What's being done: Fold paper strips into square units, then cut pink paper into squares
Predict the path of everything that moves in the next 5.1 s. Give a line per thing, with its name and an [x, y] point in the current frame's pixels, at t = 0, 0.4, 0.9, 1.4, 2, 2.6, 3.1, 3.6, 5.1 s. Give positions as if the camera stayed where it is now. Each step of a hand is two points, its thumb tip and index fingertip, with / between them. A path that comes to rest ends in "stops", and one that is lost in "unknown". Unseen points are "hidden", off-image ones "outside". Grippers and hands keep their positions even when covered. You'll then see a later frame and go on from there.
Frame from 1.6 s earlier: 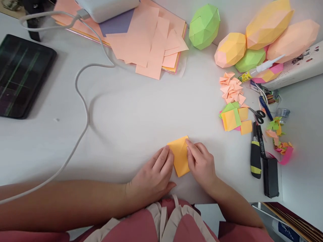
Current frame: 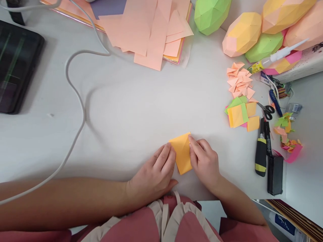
left hand: [178, 176]/[175, 156] [177, 176]/[175, 155] [179, 171]/[177, 154] [168, 193]/[181, 165] [161, 178]/[177, 158] [162, 183]/[180, 163] [167, 188]/[176, 165] [162, 196]/[185, 173] [160, 193]/[185, 171]
right hand: [196, 148]/[188, 133] [196, 147]/[187, 134] [197, 148]/[187, 135] [194, 146]/[187, 134] [192, 144]/[187, 132] [193, 146]/[186, 133] [193, 147]/[186, 133] [192, 146]/[186, 133] [190, 162]/[203, 133]

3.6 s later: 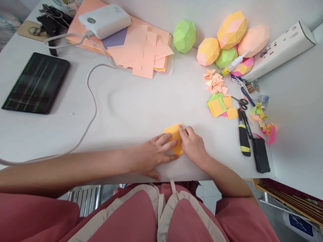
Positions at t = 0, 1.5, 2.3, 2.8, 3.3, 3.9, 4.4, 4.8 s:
folded orange paper: [175, 139] [179, 138] [177, 138] [178, 139] [178, 145] [176, 143] stops
left hand: [162, 178]/[180, 156] [161, 176]/[180, 156] [161, 177]/[175, 149] [174, 158]/[170, 147] [174, 155]/[169, 156] [172, 160]/[168, 157] [172, 161]/[167, 159] [174, 160]/[171, 154]
right hand: [184, 135]/[178, 125] [185, 150]/[192, 123] [188, 153]/[182, 153] [188, 150]/[183, 152] [188, 152]/[184, 151] [184, 138]/[181, 140] [183, 138]/[179, 137] [183, 140]/[180, 134]

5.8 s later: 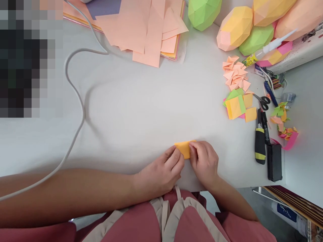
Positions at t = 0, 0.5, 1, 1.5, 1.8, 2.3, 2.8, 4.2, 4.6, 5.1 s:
folded orange paper: [184, 150] [185, 150] [185, 150] [185, 150] [184, 150] [187, 149] [189, 151] [183, 148] [177, 150] [179, 154]
left hand: [183, 174]/[181, 160] [179, 173]/[180, 162] [179, 172]/[179, 160] [181, 174]/[182, 159] [181, 174]/[181, 161] [173, 168]/[172, 164] [179, 165]/[174, 162] [180, 141]/[177, 144] [172, 139]/[167, 143] [177, 145]/[172, 144]
right hand: [194, 147]/[189, 145] [196, 149]/[193, 144] [195, 148]/[192, 143] [195, 148]/[192, 143] [195, 148]/[191, 143] [185, 151]/[192, 139] [205, 149]/[208, 139] [187, 139]/[184, 140] [198, 137]/[198, 140] [182, 145]/[182, 146]

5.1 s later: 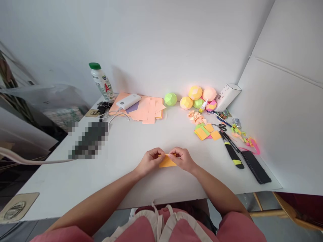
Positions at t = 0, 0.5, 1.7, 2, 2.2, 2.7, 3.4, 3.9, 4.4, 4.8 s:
folded orange paper: [168, 161] [173, 155] [166, 150] [184, 133] [198, 132] stops
pink paper strip: [152, 111] [152, 111] [152, 111] [152, 111] [152, 111] [152, 111] [144, 122] [149, 134] stops
bunch of pink paper pieces: [146, 110] [146, 110] [146, 110] [146, 110] [146, 110] [146, 110] [138, 121] [142, 134] stops
left hand: [166, 156]/[164, 158] [163, 152]/[163, 153] [167, 157]/[165, 158] [165, 152]/[158, 159] [166, 153]/[159, 159] [168, 155]/[156, 160] [164, 149]/[154, 157] [165, 156]/[156, 165] [165, 158]/[158, 166] [166, 160]/[158, 169]
right hand: [169, 156]/[170, 159] [175, 148]/[178, 151] [173, 153]/[171, 149] [188, 138]/[187, 136] [182, 140]/[181, 136] [165, 146]/[162, 140] [140, 140]/[139, 130] [155, 150]/[151, 144] [153, 151]/[148, 149] [152, 150]/[148, 151]

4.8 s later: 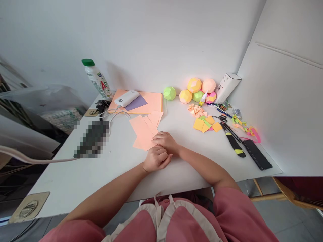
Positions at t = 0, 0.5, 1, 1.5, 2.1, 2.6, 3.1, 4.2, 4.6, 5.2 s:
pink paper strip: [153, 129] [152, 135] [172, 126] [182, 155] [180, 150] [175, 148] stops
left hand: [170, 154]/[163, 162] [171, 156]/[164, 163] [167, 149]/[164, 139] [171, 163]/[180, 157] [177, 172]/[182, 172] [176, 170]/[181, 164] [181, 177]/[181, 162] [182, 178]/[179, 161] [181, 176]/[179, 161] [181, 175]/[179, 162]
right hand: [155, 145]/[152, 146] [154, 141]/[153, 143] [186, 129]/[184, 127] [191, 166]/[189, 167] [183, 145]/[179, 142] [179, 145]/[178, 145] [183, 147]/[181, 148] [185, 149]/[177, 146] [185, 150]/[177, 144] [185, 150]/[177, 141]

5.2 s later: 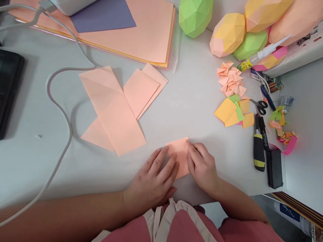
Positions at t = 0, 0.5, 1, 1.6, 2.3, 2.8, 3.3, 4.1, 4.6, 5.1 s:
pink paper strip: [178, 157] [178, 157] [178, 158] [180, 156] [180, 154] [182, 153] [184, 156] stops
left hand: [176, 185]/[178, 164] [176, 185]/[178, 164] [176, 185]/[177, 164] [172, 159]/[173, 164] [177, 164]/[182, 150] [182, 173]/[185, 151] [180, 171]/[182, 149] [180, 173]/[183, 147] stops
right hand: [193, 152]/[185, 139] [192, 152]/[185, 138] [193, 153]/[185, 139] [192, 150]/[183, 142] [188, 151]/[184, 138] [182, 157]/[184, 142] [200, 157]/[205, 141] [186, 165]/[195, 131] [186, 167]/[197, 134] [199, 162]/[203, 133]

